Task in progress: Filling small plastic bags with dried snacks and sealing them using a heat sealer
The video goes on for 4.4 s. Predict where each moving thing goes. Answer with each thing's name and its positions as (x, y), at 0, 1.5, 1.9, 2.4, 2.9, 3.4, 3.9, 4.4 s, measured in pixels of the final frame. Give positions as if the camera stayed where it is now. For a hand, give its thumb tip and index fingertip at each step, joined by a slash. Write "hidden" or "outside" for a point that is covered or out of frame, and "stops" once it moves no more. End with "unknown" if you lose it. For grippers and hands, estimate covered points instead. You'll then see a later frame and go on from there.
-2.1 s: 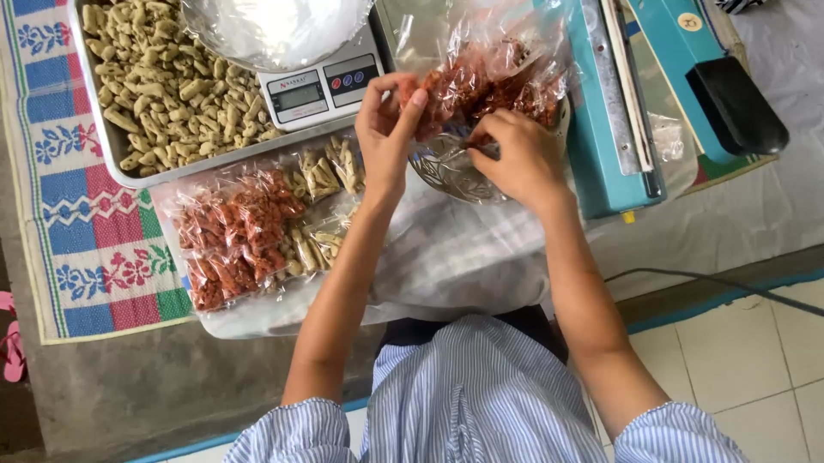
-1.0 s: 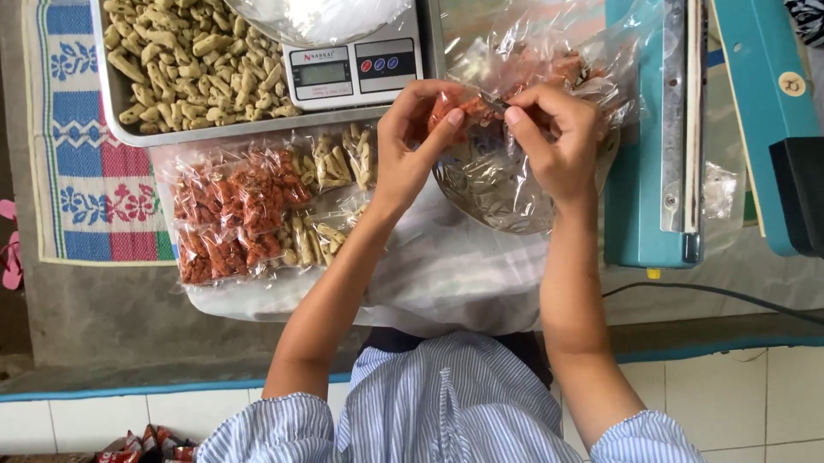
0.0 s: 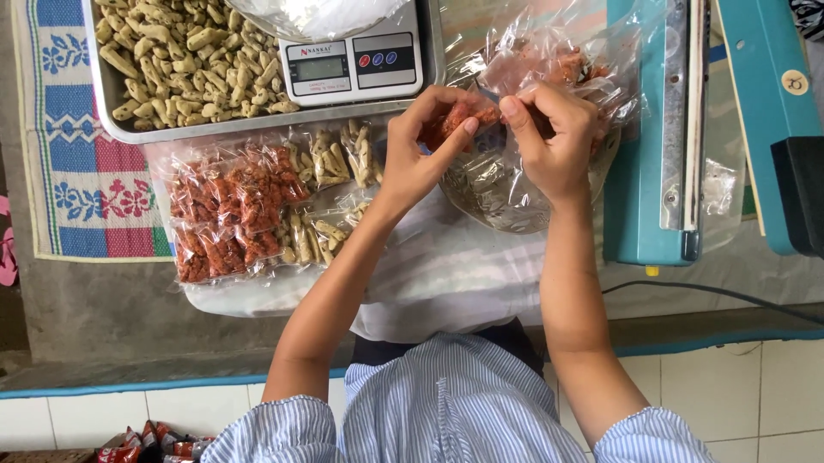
small clear bag of red snacks: (460, 116) (461, 114) (443, 105) (447, 104) (438, 104) stops
small metal snips: (502, 103) (502, 97) (490, 96) (491, 91) (489, 90) (492, 91) (487, 96) (493, 92)
left hand: (477, 121)/(476, 108) (472, 120)/(472, 107) (458, 110)/(452, 90) (459, 108)/(452, 93) (452, 104)/(447, 94) (448, 102)/(445, 90) (457, 109)/(453, 97) (457, 108)/(450, 97)

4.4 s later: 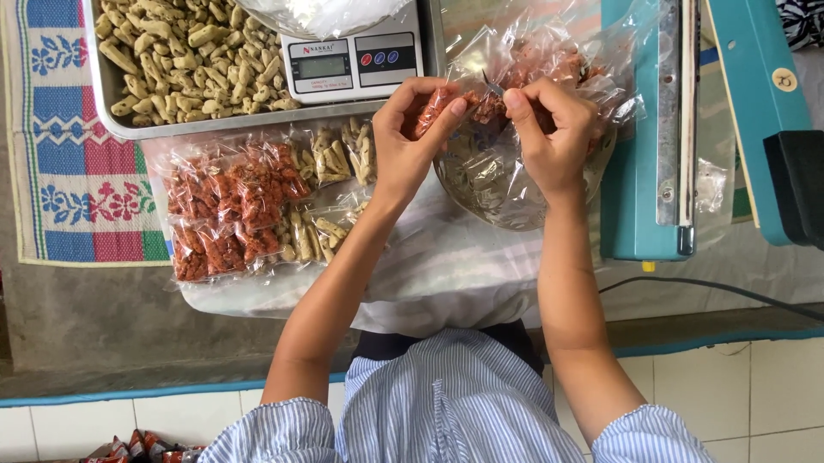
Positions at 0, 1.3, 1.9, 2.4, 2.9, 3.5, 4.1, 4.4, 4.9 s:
left hand: (462, 104)/(454, 93) (456, 101)/(452, 90) (452, 99)/(448, 92) (452, 100)/(448, 92) (453, 101)/(449, 93) (455, 101)/(451, 94) (463, 104)/(458, 97) (462, 106)/(459, 99) (476, 115)/(469, 104)

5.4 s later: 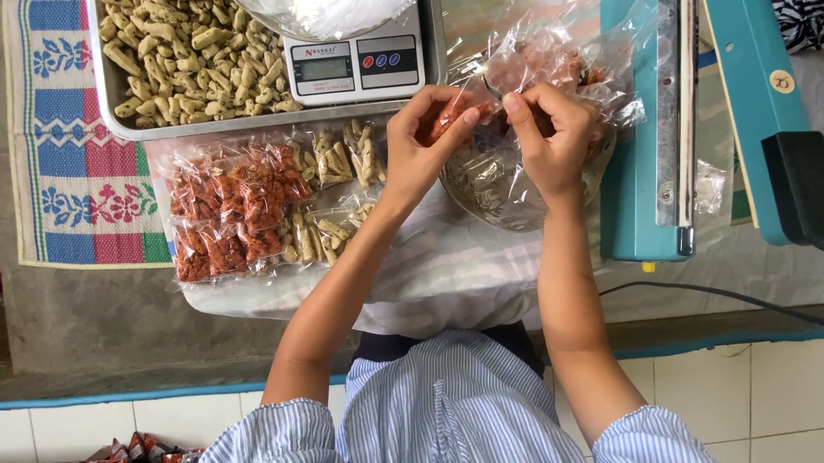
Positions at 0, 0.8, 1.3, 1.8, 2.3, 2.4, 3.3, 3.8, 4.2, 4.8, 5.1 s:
small clear bag of red snacks: (455, 113) (455, 110) (438, 132) (442, 138) (437, 137) (437, 137) (442, 139) (439, 137) (448, 121) (448, 107) (427, 116)
small metal snips: (496, 93) (522, 106) (493, 119) (484, 122) (483, 123) (483, 123) (483, 121) (484, 118) (511, 101) (479, 115) (468, 116)
left hand: (476, 115)/(469, 107) (439, 92)/(451, 105) (449, 112)/(451, 152) (458, 119)/(454, 158) (455, 120)/(445, 160) (456, 119)/(446, 159) (461, 123)/(448, 160) (455, 119)/(442, 159) (441, 88)/(468, 119) (462, 104)/(466, 84) (433, 99)/(439, 82)
right hand: (509, 95)/(510, 123) (531, 95)/(519, 112) (495, 109)/(491, 130) (491, 113)/(495, 139) (490, 121)/(491, 143) (490, 121)/(491, 143) (491, 112)/(493, 140) (493, 110)/(494, 136) (517, 102)/(510, 116) (468, 119)/(479, 111) (467, 120)/(479, 114)

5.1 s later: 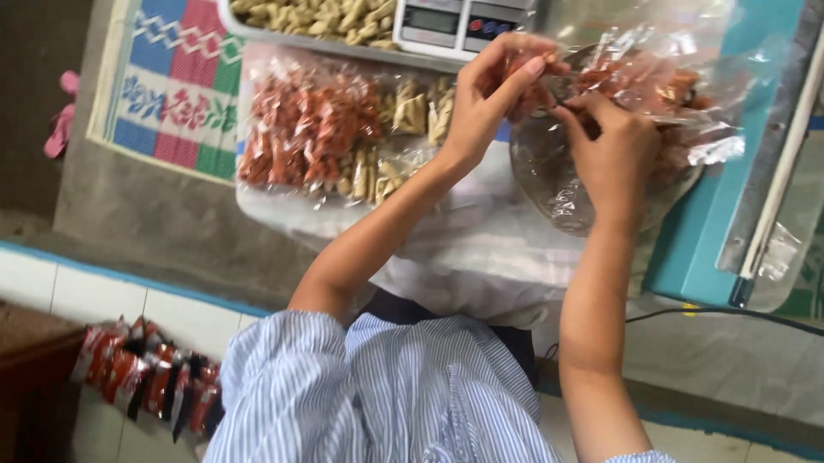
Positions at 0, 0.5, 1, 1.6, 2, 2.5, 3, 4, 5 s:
small clear bag of red snacks: (530, 75) (361, 86) (280, 112) (298, 110) (284, 110) stops
small metal snips: (556, 103) (571, 105) (564, 101) (572, 108) (564, 139) (594, 174) hidden hidden hidden
small clear bag of red snacks: hidden hidden hidden hidden hidden hidden (653, 112) (582, 185) (581, 192)
left hand: (540, 64)/(549, 50) (375, 93)/(380, 85) (282, 107)/(268, 102) (316, 120)/(273, 70) (459, 117)/(462, 92) (619, 130)/(628, 112) (688, 64)/(679, 79) (580, 149)/(578, 145) (540, 144)/(562, 138)
right hand: (555, 106)/(568, 104) (568, 106)/(573, 109) (569, 105)/(574, 109) (564, 112)/(566, 109) (552, 143)/(559, 133) (584, 169)/(587, 162) (761, 165)/(804, 125) (552, 175)/(554, 167) (614, 175)/(586, 163)

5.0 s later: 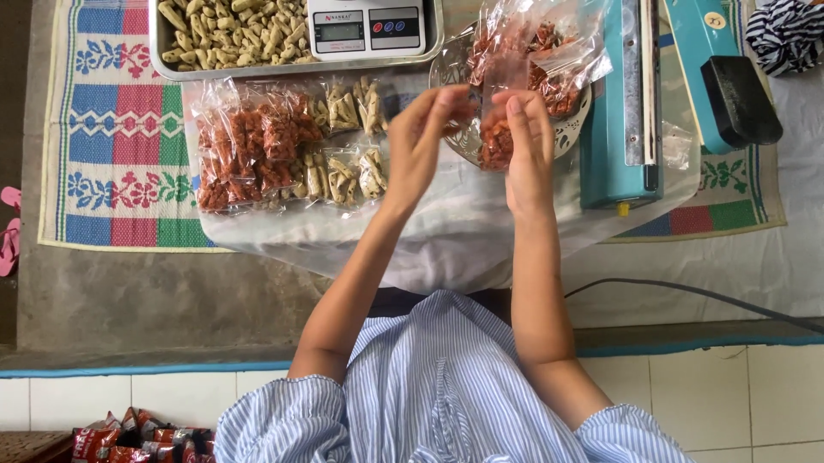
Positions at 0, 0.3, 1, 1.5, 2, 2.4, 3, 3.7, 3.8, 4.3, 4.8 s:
small clear bag of red snacks: (497, 126) (495, 118) (517, 114) (604, 99) (622, 81) (620, 73) (623, 74) stops
teal heat sealer with black handle: (686, 71) (686, 71) (686, 71) (686, 71) (681, 54) (663, 66) (657, 72) stops
left hand: (450, 93)/(468, 87) (478, 104)/(487, 104) (506, 121)/(513, 111) (604, 97)/(598, 90) (632, 71)/(609, 66) (629, 64)/(608, 61) (626, 63)/(608, 61) stops
right hand: (515, 100)/(494, 102) (511, 100)/(497, 108) (705, 125)/(670, 130) outside (724, 86)/(721, 48) (682, 102)/(686, 71) (679, 110)/(676, 88) (681, 110)/(675, 89) (669, 109)/(675, 90) (676, 111)/(673, 94) (676, 112)/(674, 95)

